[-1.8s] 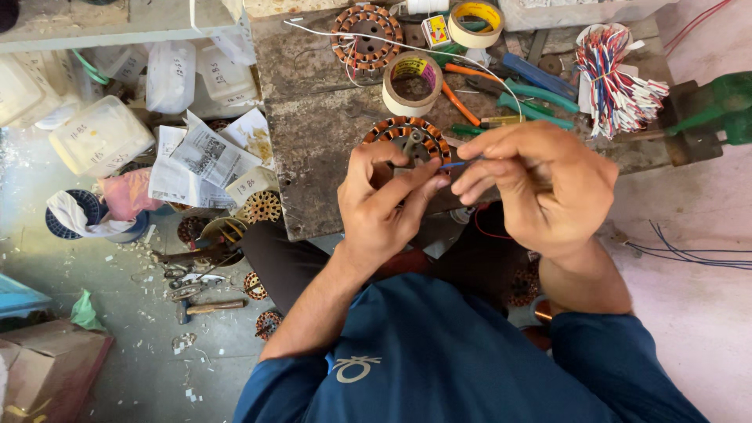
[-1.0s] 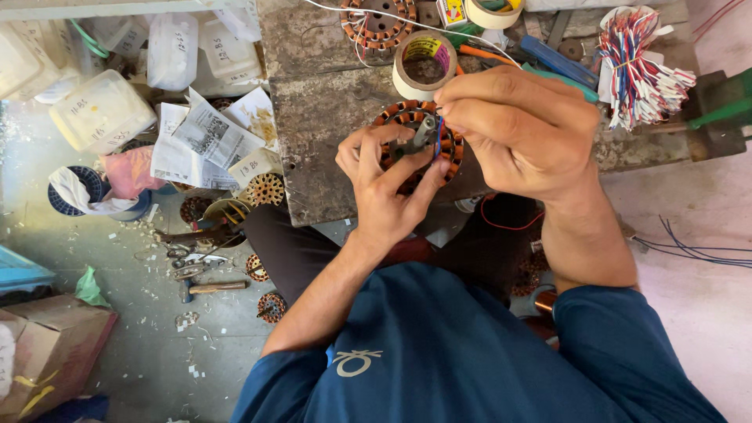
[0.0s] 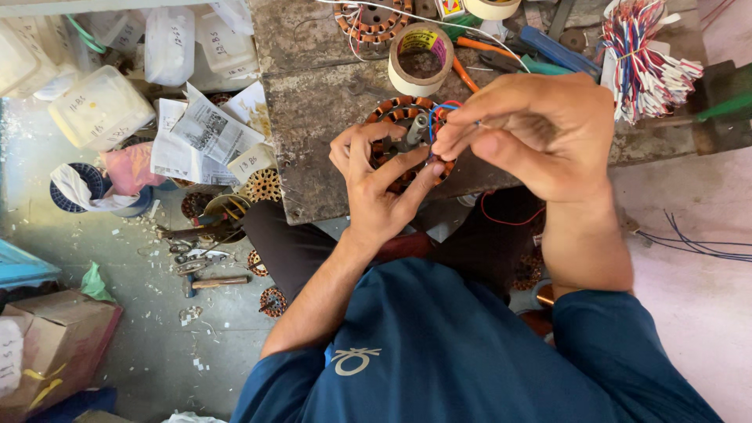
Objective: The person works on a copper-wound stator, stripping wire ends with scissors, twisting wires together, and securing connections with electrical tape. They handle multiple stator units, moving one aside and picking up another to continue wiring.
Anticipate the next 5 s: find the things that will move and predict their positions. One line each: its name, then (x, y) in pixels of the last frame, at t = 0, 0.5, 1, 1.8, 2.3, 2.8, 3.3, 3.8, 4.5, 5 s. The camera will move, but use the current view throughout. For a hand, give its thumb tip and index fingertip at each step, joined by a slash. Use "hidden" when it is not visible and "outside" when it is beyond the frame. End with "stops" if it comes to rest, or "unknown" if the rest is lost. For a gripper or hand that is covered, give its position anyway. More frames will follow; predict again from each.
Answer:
red, blue and black lead wires: (442, 108) (454, 145) (446, 118) (440, 130) (436, 133) (430, 142) (429, 145) (463, 194) (443, 203) (454, 197)
right hand: (480, 131)/(466, 109) (466, 185)/(459, 176) (452, 145)/(451, 132) (440, 159)/(446, 146) (443, 143)/(440, 136) (437, 163)/(441, 147) (445, 182)/(447, 165) (485, 224)/(495, 221) (447, 193)/(457, 181) (471, 200)/(491, 189)

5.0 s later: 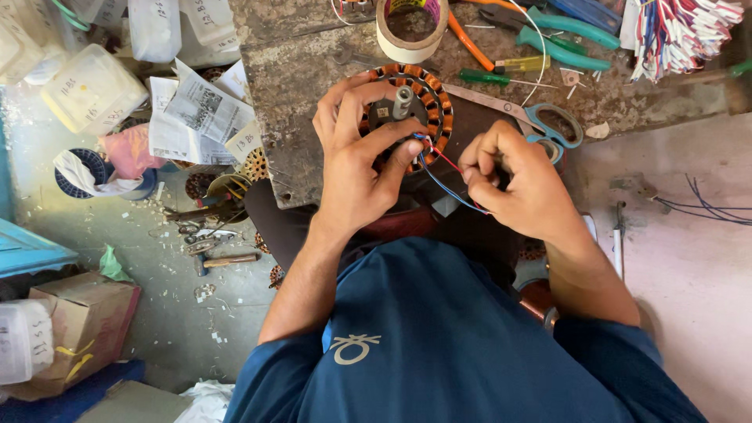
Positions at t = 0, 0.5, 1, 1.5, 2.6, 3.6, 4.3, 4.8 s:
copper-wound stator with shaft: (403, 114) (404, 117) (402, 119) (402, 116) (400, 120) (393, 125) stops
red, blue and black lead wires: (447, 179) (435, 191) (445, 186) (448, 172) (447, 166) (355, 159) (362, 112) (351, 133)
left hand: (422, 149)/(421, 130) (421, 149)/(422, 132) (418, 149)/(419, 132) (415, 149)/(419, 133) (410, 150)/(416, 134) (399, 135)/(400, 71) (391, 138)/(410, 71) (398, 142)/(421, 98)
right hand: (468, 180)/(489, 168) (443, 206)/(454, 168) (430, 175)/(433, 172) (452, 184)/(456, 178) (428, 190)/(432, 185) (407, 170)/(415, 143) (416, 163)/(403, 136) (418, 168)/(407, 142)

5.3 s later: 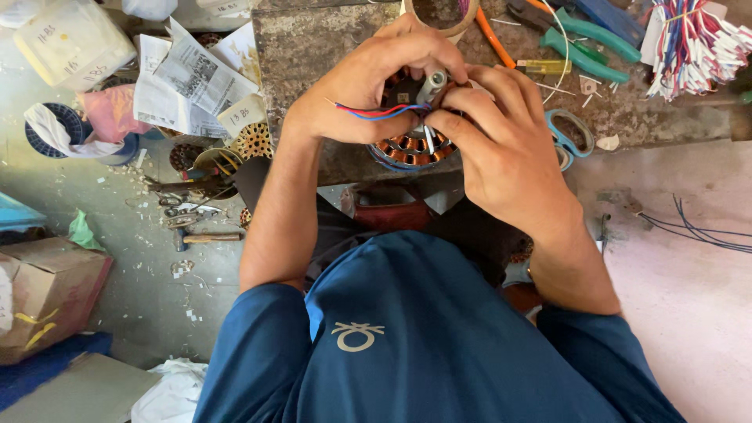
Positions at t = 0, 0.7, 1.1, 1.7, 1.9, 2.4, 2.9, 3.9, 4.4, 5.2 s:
copper-wound stator with shaft: (419, 114) (415, 113) (420, 108) (420, 101) (420, 101) (420, 101) (420, 101) (392, 103) (392, 107) (419, 95)
red, blue and black lead wires: (376, 113) (360, 109) (367, 113) (446, 160) stops
long white wire sleeve: (553, 14) (553, 14) (553, 14) (553, 14) (553, 14) (553, 14) (553, 14) (553, 14) (553, 14) (528, 95)
left hand: (407, 115)/(453, 78) (412, 120)/(449, 82) (416, 122)/(455, 90) (398, 137)/(390, 74) (408, 169)/(409, 124) (446, 237)/(486, 226) (351, 152)/(333, 128) (351, 132)/(338, 107) (353, 141)/(340, 112) (447, 241)/(423, 207)
right hand: (456, 134)/(433, 114) (463, 149)/(433, 120) (463, 152)/(433, 118) (494, 124)/(487, 104) (541, 97)/(548, 73) (513, 106)/(514, 92) (484, 141)/(492, 114) (463, 151)/(471, 125) unknown

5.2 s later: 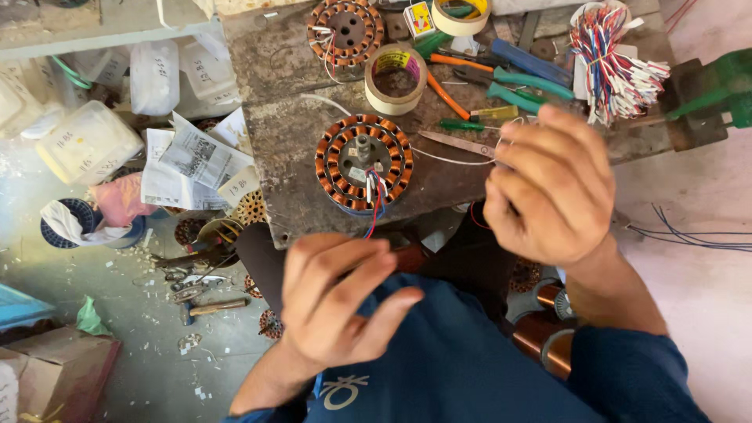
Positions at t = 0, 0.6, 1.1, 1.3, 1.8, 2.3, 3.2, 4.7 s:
long white wire sleeve: (441, 159) (456, 179) (424, 118) (474, 45) stops
thin red thread: hidden (468, 235) (438, 264) (426, 276) (396, 306) (426, 293) (465, 260) (421, 306)
left hand: (406, 283)/(376, 257) (416, 239)/(403, 237) outside outside/(4, 394) (384, 314)/(392, 276) (399, 309)/(416, 286) (383, 323)/(391, 315) (375, 291)/(370, 289)
right hand: (495, 166)/(506, 166) (476, 191)/(520, 171) (483, 132)/(488, 126) (526, 63)/(547, 40) (397, 313)/(384, 347) (433, 275)/(435, 282) (560, 204)/(571, 201) (471, 326)/(465, 285)

